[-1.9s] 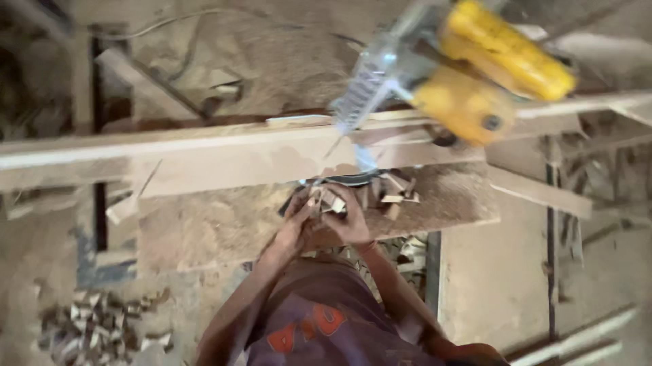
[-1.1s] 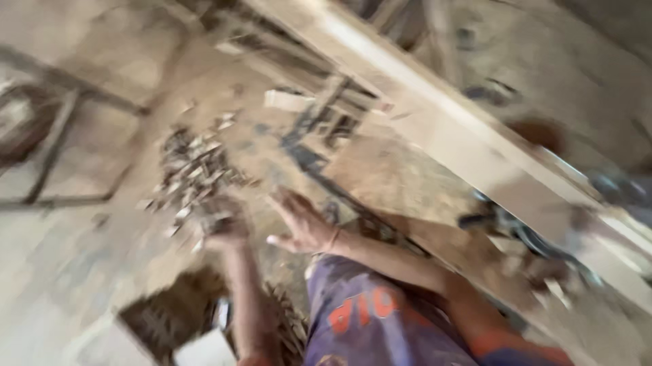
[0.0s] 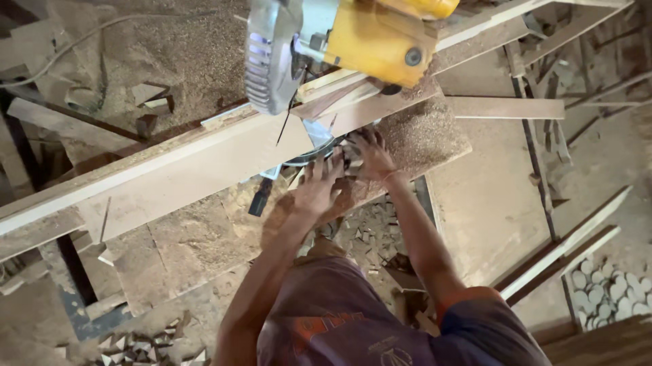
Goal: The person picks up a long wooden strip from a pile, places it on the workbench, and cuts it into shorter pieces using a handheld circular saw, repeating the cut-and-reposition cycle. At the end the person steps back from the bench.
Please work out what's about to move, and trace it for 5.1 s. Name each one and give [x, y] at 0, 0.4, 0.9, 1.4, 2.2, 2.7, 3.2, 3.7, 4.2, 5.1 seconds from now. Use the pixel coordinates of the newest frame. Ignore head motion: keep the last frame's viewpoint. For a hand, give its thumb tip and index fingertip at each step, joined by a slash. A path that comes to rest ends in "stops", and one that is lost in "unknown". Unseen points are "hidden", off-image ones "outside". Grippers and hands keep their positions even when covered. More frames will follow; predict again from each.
handful of wooden wedges: [346, 158] [355, 149] [349, 150] [342, 159] [352, 164] [335, 182] [230, 269] outside hidden hidden
left hand: [335, 193]/[341, 160] [360, 197]/[347, 158] [329, 177]/[335, 148] [322, 181]/[313, 161] [320, 187]/[309, 165] [306, 187]/[307, 170] [197, 271]/[227, 237] outside [159, 322]/[174, 324] [312, 200]/[328, 176]
right hand: [346, 170]/[350, 126] [356, 149]/[357, 130] [355, 152]/[357, 135] [358, 148]/[354, 136] [377, 141]/[379, 123] [348, 186]/[350, 166] [247, 276]/[235, 262] [218, 339]/[204, 328] [267, 269]/[269, 253] [356, 140]/[365, 132]

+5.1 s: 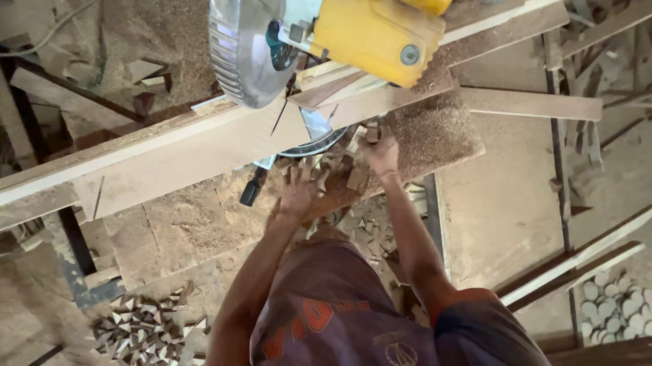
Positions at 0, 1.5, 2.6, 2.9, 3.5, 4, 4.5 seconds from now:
handful of wooden wedges: [341, 161] [242, 225] hidden hidden hidden hidden hidden
handful of wooden wedges: hidden hidden [299, 175] [299, 175] [332, 163] [312, 162] [303, 179]
left hand: [310, 190]/[329, 168] [225, 235]/[242, 203] [141, 310]/[149, 307] [215, 243]/[218, 251] [308, 183]/[289, 157] [308, 173]/[293, 162] [305, 191]/[292, 173]
right hand: [358, 133]/[369, 125] [253, 239]/[247, 201] [271, 241]/[260, 218] [350, 188]/[345, 169] [361, 163]/[368, 144] [328, 147]/[350, 122] [331, 135]/[338, 121]

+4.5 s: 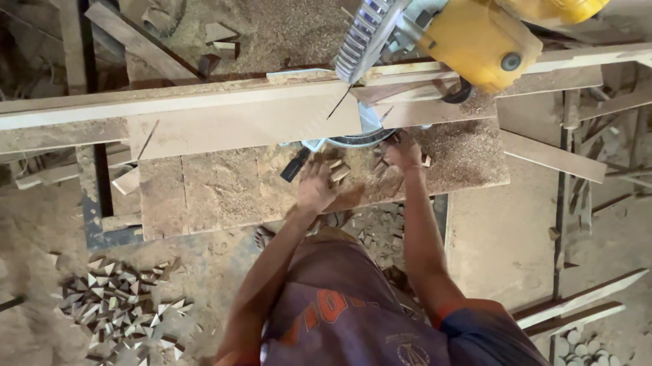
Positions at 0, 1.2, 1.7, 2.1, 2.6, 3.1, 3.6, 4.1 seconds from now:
reddish-brown wooden strip: [574, 321] [574, 321] [574, 321] [574, 321] [574, 321] [574, 321] [574, 321] outside
handful of wooden wedges: [346, 168] [249, 210] [112, 347] outside hidden hidden hidden hidden
left hand: [338, 182]/[330, 163] [252, 209]/[249, 193] [131, 329]/[134, 307] outside [238, 270]/[231, 267] [294, 254]/[284, 244] [333, 270]/[329, 255] [332, 282]/[331, 267]
right hand: [379, 134]/[386, 123] [267, 210]/[264, 191] [161, 338]/[136, 313] [206, 306]/[191, 279] [284, 256]/[294, 230] [389, 307]/[404, 300] [439, 362]/outside outside

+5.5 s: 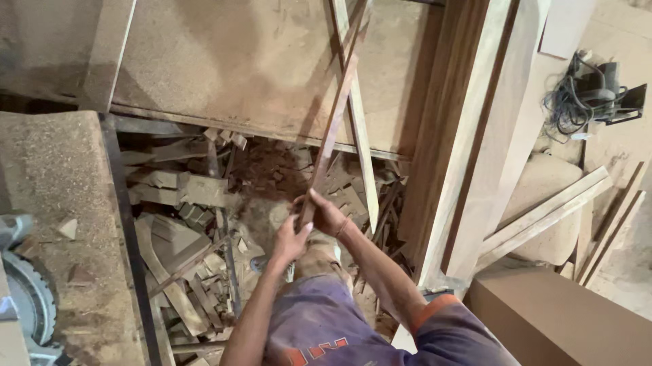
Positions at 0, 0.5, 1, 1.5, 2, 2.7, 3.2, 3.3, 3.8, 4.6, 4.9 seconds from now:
reddish-brown wooden strip: [337, 114] [343, 116] [365, 105] [384, 100] [380, 76] [380, 76] [380, 76] [380, 76] [380, 76] [382, 69] [380, 63]
pale pointed wooden strip: [356, 107] [356, 107] [356, 107] [356, 107] [348, 72] [313, 97] [298, 134] [295, 148] [289, 187] [320, 88] [331, 68]
left hand: [313, 221]/[302, 211] [303, 257]/[294, 238] [289, 259]/[281, 246] [275, 279]/[265, 273] [269, 283]/[260, 274] [295, 231]/[289, 229] [263, 306]/[251, 298] [264, 319]/[254, 311] [262, 315]/[262, 316] [327, 227]/[326, 229] [338, 229]/[332, 218]
right hand: [306, 183]/[287, 198] [301, 199]/[293, 204] [355, 177]/[347, 183] [362, 189]/[380, 173] [355, 188]/[369, 182] [276, 177]/[273, 172] [289, 168]/[279, 170] [285, 161]/[281, 167] [278, 170]/[281, 177] [365, 180]/[378, 172] [364, 196]/[378, 195]

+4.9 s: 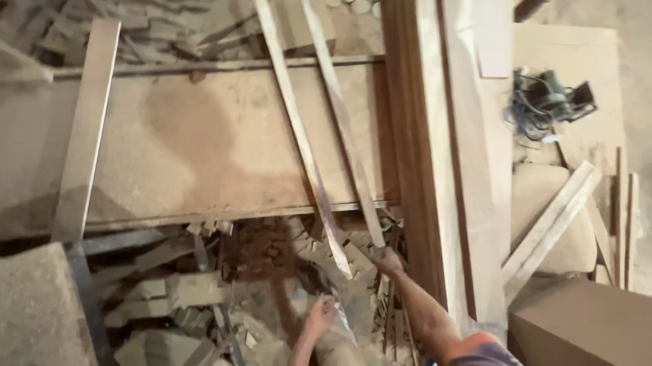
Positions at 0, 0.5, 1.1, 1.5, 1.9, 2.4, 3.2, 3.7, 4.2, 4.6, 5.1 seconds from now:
reddish-brown wooden strip: [342, 122] [322, 207] [302, 276] [173, 259] outside outside outside outside outside outside outside
left hand: [345, 298]/[336, 286] [325, 319]/[307, 295] outside outside outside outside outside outside outside outside outside
right hand: [363, 253]/[377, 248] [333, 365]/[317, 351] [288, 363]/outside outside outside outside outside outside outside outside outside

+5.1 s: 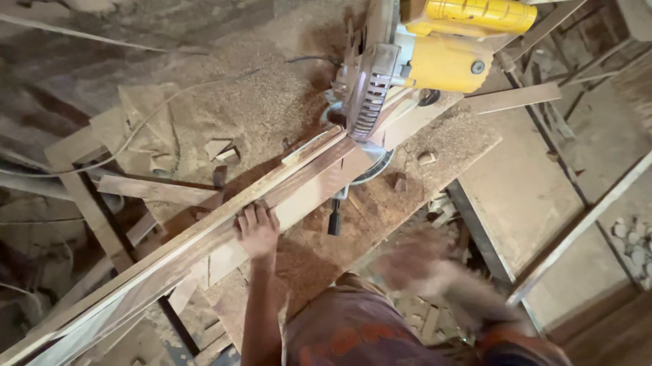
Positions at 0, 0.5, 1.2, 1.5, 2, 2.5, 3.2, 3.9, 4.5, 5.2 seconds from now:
reddish-brown wooden strip: [194, 256] [188, 259] [183, 262] [183, 263] [184, 260] [189, 260] [198, 261] [207, 241] [223, 228] [227, 229]
yellow miter saw: [423, 59] [418, 56] [394, 116] [390, 120] [387, 120] [398, 78] [411, 59] [411, 53] [398, 64] [398, 64]
left hand: [271, 207]/[257, 201] [272, 205]/[257, 195] [272, 204]/[257, 194] [272, 205]/[257, 195] [271, 204]/[259, 195] [281, 209]/[263, 199] [279, 216]/[261, 206] [277, 202]/[271, 188] stops
right hand: [393, 257]/[392, 248] [438, 34]/[434, 25] [392, 158]/[396, 143] [384, 167]/[389, 152] [382, 170]/[386, 156] [400, 98]/[413, 72] [416, 43]/[433, 1] [488, 50]/[508, 6] [393, 171]/[402, 153] [425, 146]/[443, 119]

